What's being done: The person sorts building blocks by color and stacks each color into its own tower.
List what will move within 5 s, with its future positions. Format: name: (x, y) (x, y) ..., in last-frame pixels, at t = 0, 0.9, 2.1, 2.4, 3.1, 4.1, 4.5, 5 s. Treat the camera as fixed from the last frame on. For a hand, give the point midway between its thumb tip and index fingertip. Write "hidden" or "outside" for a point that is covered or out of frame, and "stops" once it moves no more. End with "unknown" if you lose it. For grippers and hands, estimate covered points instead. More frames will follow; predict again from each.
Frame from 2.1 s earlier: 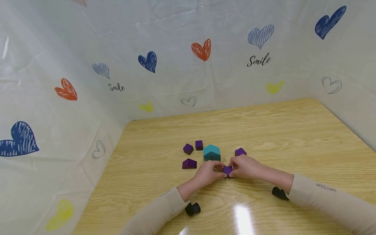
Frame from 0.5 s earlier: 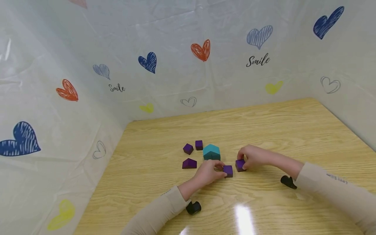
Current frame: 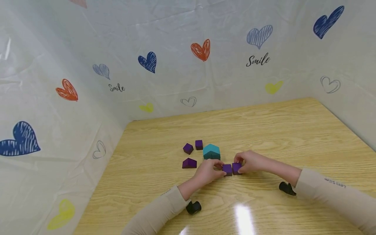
purple cube block: (188, 149) (188, 149) (188, 149) (188, 149) (188, 149) (190, 148) (200, 150) (219, 158)
left hand: (225, 171) (225, 170) (185, 153) (181, 149) (186, 150) (188, 149) (198, 151) (217, 159)

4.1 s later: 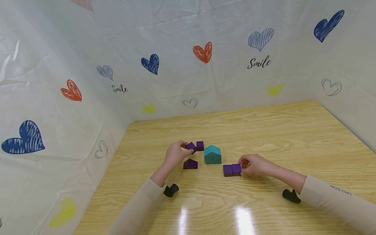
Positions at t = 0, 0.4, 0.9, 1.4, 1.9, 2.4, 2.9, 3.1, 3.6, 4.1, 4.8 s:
purple cube block: (192, 148) (201, 150) (220, 159) (230, 162) (235, 165) stops
left hand: (190, 149) (199, 152) (218, 160) (230, 164) (233, 165) (235, 165) (236, 165) (236, 165) (231, 166) (213, 147) (195, 137)

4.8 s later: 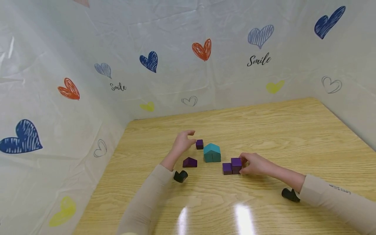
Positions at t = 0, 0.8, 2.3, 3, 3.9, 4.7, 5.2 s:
purple cube block: (200, 144) (199, 144) (195, 141) (202, 155) (224, 163) stops
left hand: (194, 136) (197, 144) (193, 141) (201, 156) (223, 163) (226, 165) (226, 165)

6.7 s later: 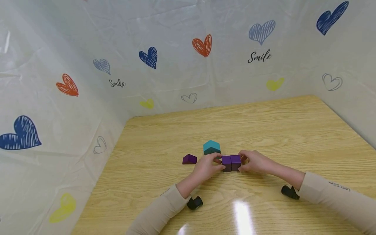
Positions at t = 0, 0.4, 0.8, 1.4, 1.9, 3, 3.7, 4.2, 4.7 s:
purple triangular roof block: (190, 159) (190, 159) (190, 159) (190, 159) (190, 159) (190, 159) (191, 154) (199, 152) (218, 154)
left hand: (223, 162) (223, 162) (224, 162) (213, 159) (188, 156) (187, 160) (188, 155) (196, 153) (216, 154)

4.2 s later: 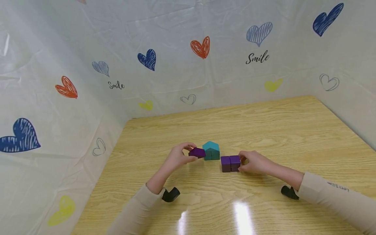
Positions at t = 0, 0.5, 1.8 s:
purple triangular roof block: (197, 153) (216, 154) (231, 158)
left hand: (195, 154) (215, 155) (231, 158)

